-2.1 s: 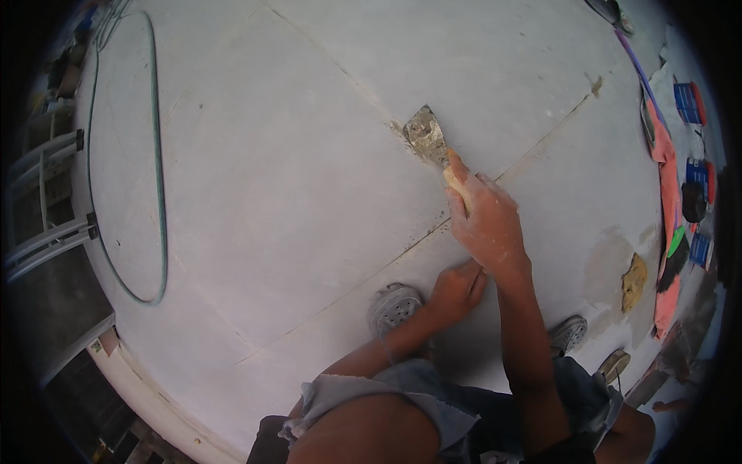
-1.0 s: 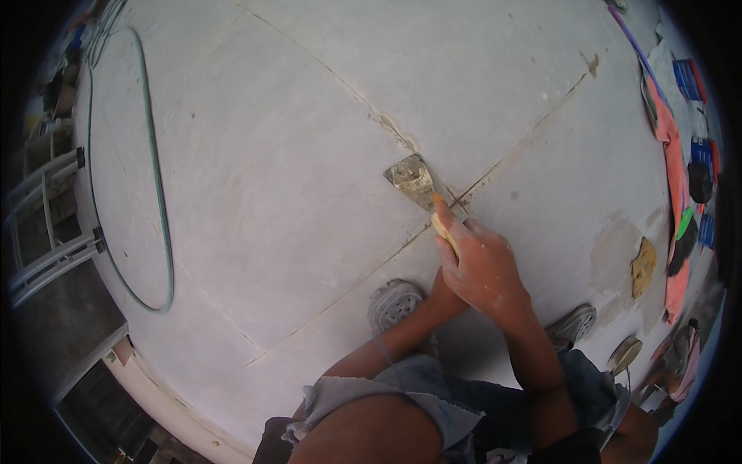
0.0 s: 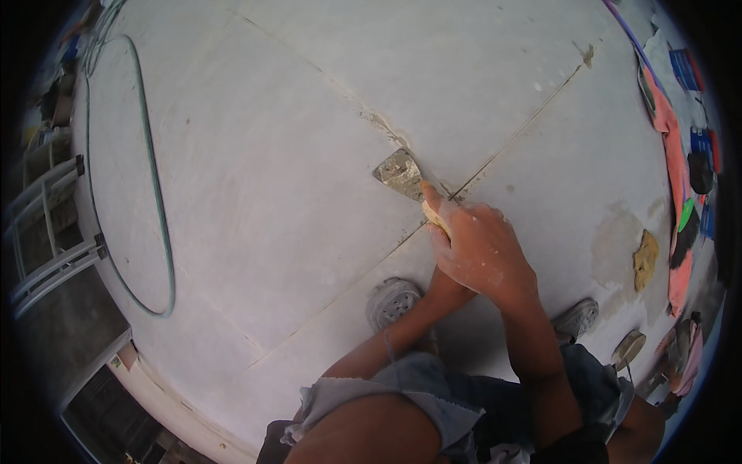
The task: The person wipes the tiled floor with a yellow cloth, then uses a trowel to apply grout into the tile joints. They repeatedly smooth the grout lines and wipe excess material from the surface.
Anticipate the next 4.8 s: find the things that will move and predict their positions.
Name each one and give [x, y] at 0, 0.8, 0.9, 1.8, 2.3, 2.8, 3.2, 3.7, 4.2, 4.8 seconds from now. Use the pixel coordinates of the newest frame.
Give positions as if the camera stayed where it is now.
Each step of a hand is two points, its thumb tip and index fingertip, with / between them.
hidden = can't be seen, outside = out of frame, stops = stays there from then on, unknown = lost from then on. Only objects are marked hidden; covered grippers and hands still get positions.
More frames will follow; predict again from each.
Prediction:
metal putty knife with wooden handle: [421, 196] [404, 170] [399, 170] [398, 162] [396, 162] [394, 166] [390, 159] [389, 169] [399, 170] [396, 167]
left hand: [492, 269]/[486, 240] [478, 264]/[476, 260] stops
right hand: [439, 228]/[440, 191] [422, 198]/[416, 161] [421, 199]/[416, 163] [422, 195]/[413, 165] [417, 192]/[416, 161] [418, 194]/[412, 158] [411, 189]/[407, 156] [409, 196]/[405, 160] [414, 192]/[410, 156] [419, 195]/[414, 159]

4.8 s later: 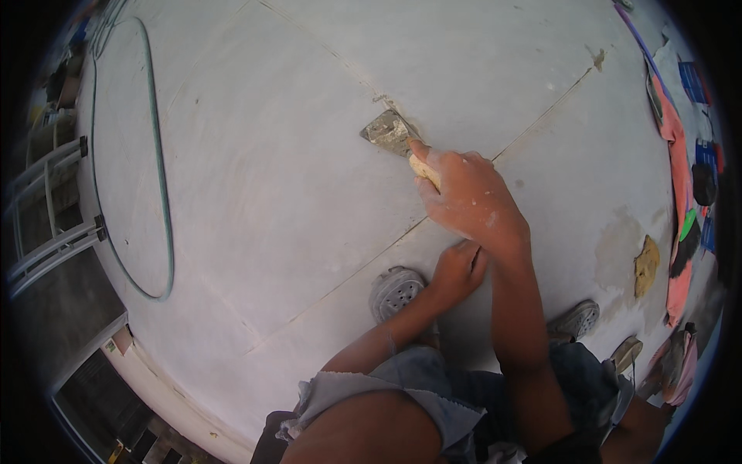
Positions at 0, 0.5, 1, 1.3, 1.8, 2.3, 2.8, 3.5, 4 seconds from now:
metal putty knife with wooden handle: [409, 153] [407, 146] [466, 159] [469, 158] [463, 156] [476, 170] [449, 142] [374, 63] [394, 97]
left hand: [484, 254]/[483, 250] [485, 250]/[485, 244] [485, 250]/[490, 238] [487, 250]/[491, 239] [487, 250]/[490, 234] [487, 250]/[489, 232] [487, 246]/[488, 231] stops
right hand: [431, 182]/[427, 146] [432, 177]/[426, 142] [487, 192]/[483, 156] [489, 189]/[485, 154] [486, 185]/[480, 151] [499, 208]/[490, 170] [475, 182]/[470, 154] [387, 86]/[395, 62] [432, 134]/[413, 88]

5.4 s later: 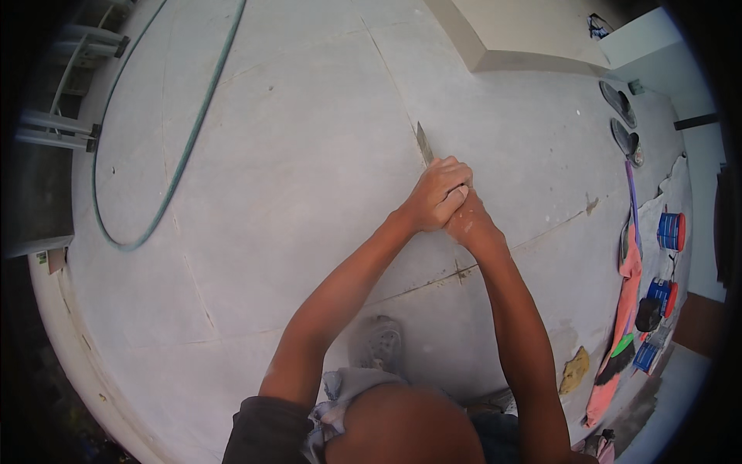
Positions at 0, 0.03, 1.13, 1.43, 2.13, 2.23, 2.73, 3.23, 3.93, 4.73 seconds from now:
metal putty knife with wooden handle: [430, 160] [431, 167] [474, 313] [455, 214] [467, 299] [474, 333] [514, 333] [548, 444] [482, 366] [466, 289]
left hand: [464, 188]/[460, 185] [465, 198]/[461, 194] [493, 356]/[498, 344] [485, 266]/[484, 256] [489, 341]/[492, 330] [492, 367]/[495, 355] [469, 325]/[478, 298] [407, 417]/[436, 402] [420, 273]/[424, 235] [491, 340]/[492, 320]
right hand: [435, 205]/[443, 196] [436, 210]/[443, 201] [469, 347]/[472, 338] [453, 266]/[456, 260] [462, 339]/[464, 331] [466, 367]/[466, 358] [511, 358]/[524, 344] [537, 460]/[551, 445] [477, 384]/[485, 367] [447, 325]/[448, 316]

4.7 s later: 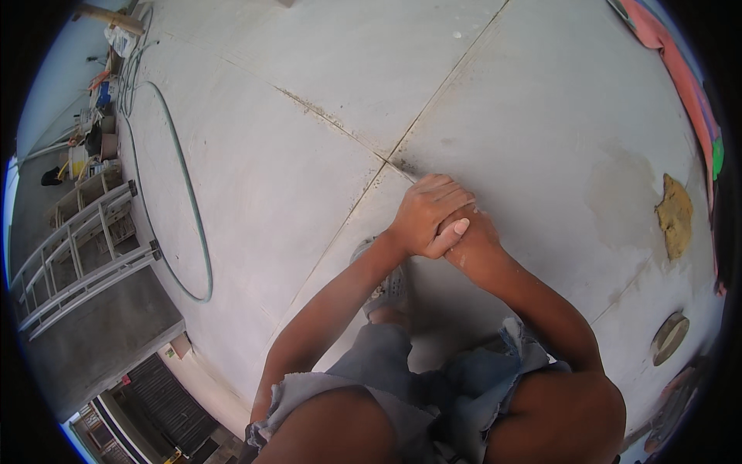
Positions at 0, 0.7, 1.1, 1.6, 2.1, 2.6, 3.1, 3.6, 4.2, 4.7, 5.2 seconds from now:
metal putty knife with wooden handle: [414, 179] [525, 300] [486, 250] [411, 190] [459, 227] [556, 341] [575, 362] [546, 339] [558, 339] [555, 333] [559, 340]
left hand: [467, 225]/[472, 198] [544, 366]/[561, 331] [538, 315]/[545, 283] [468, 226]/[472, 215] [509, 271]/[514, 255] [532, 410]/[573, 388] [425, 263]/[436, 258] [417, 261]/[428, 256] [405, 261]/[411, 255] [406, 264]/[411, 259] [416, 267]/[419, 260]
right hand: [430, 229]/[434, 218] [523, 344]/[526, 333] [487, 295]/[490, 276] [423, 230]/[425, 218] [467, 274]/[466, 261] [555, 364]/[562, 354] [574, 375]/[584, 367] [543, 355]/[556, 340] [553, 346]/[565, 338] [550, 340]/[561, 335] [553, 345]/[565, 340]

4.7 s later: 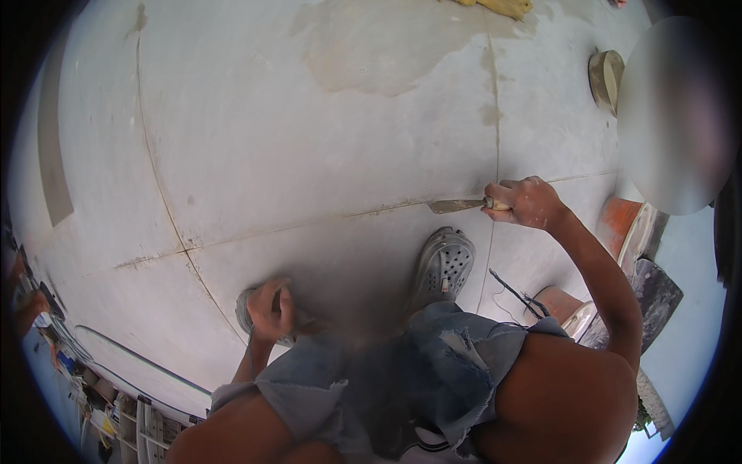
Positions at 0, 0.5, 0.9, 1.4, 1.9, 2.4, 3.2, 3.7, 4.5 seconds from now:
metal putty knife with wooden handle: [479, 203] [491, 203] [378, 227] [344, 227] [486, 158] [292, 241] [263, 269] [191, 384] [213, 282]
left hand: [283, 290]/[284, 281] [288, 286]/[288, 278] [284, 284]/[284, 274] [281, 279]/[281, 271] [281, 270]/[287, 267] [294, 244]/[308, 242] [269, 272]/[280, 265] [198, 387]/[202, 382] [220, 293]/[226, 303]
right hand: [478, 214]/[489, 197] [489, 214]/[497, 197] [387, 243]/[395, 216] [362, 243]/[372, 218] [482, 200]/[481, 170] [340, 271]/[326, 229] [360, 239]/[348, 229] [214, 309]/[202, 307] [367, 271]/[355, 269]

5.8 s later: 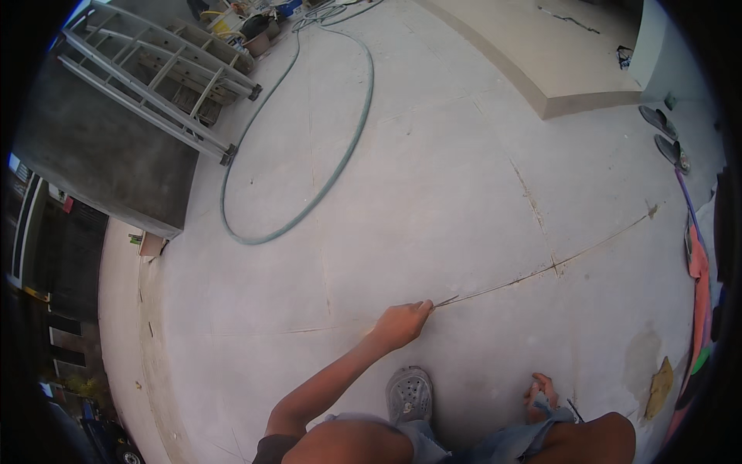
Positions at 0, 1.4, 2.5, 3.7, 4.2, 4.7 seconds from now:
metal putty knife with wooden handle: [436, 305] [332, 329] [483, 292] [358, 330] [299, 339] [389, 324]
left hand: [423, 314]/[421, 308] [332, 335]/[327, 332] [477, 299]/[466, 299] [351, 333]/[350, 328] [297, 342]/[294, 341] [381, 332]/[381, 323]
right hand: [534, 385]/[534, 376] [539, 385]/[534, 382] [540, 383]/[538, 377] [547, 389]/[544, 382] stops

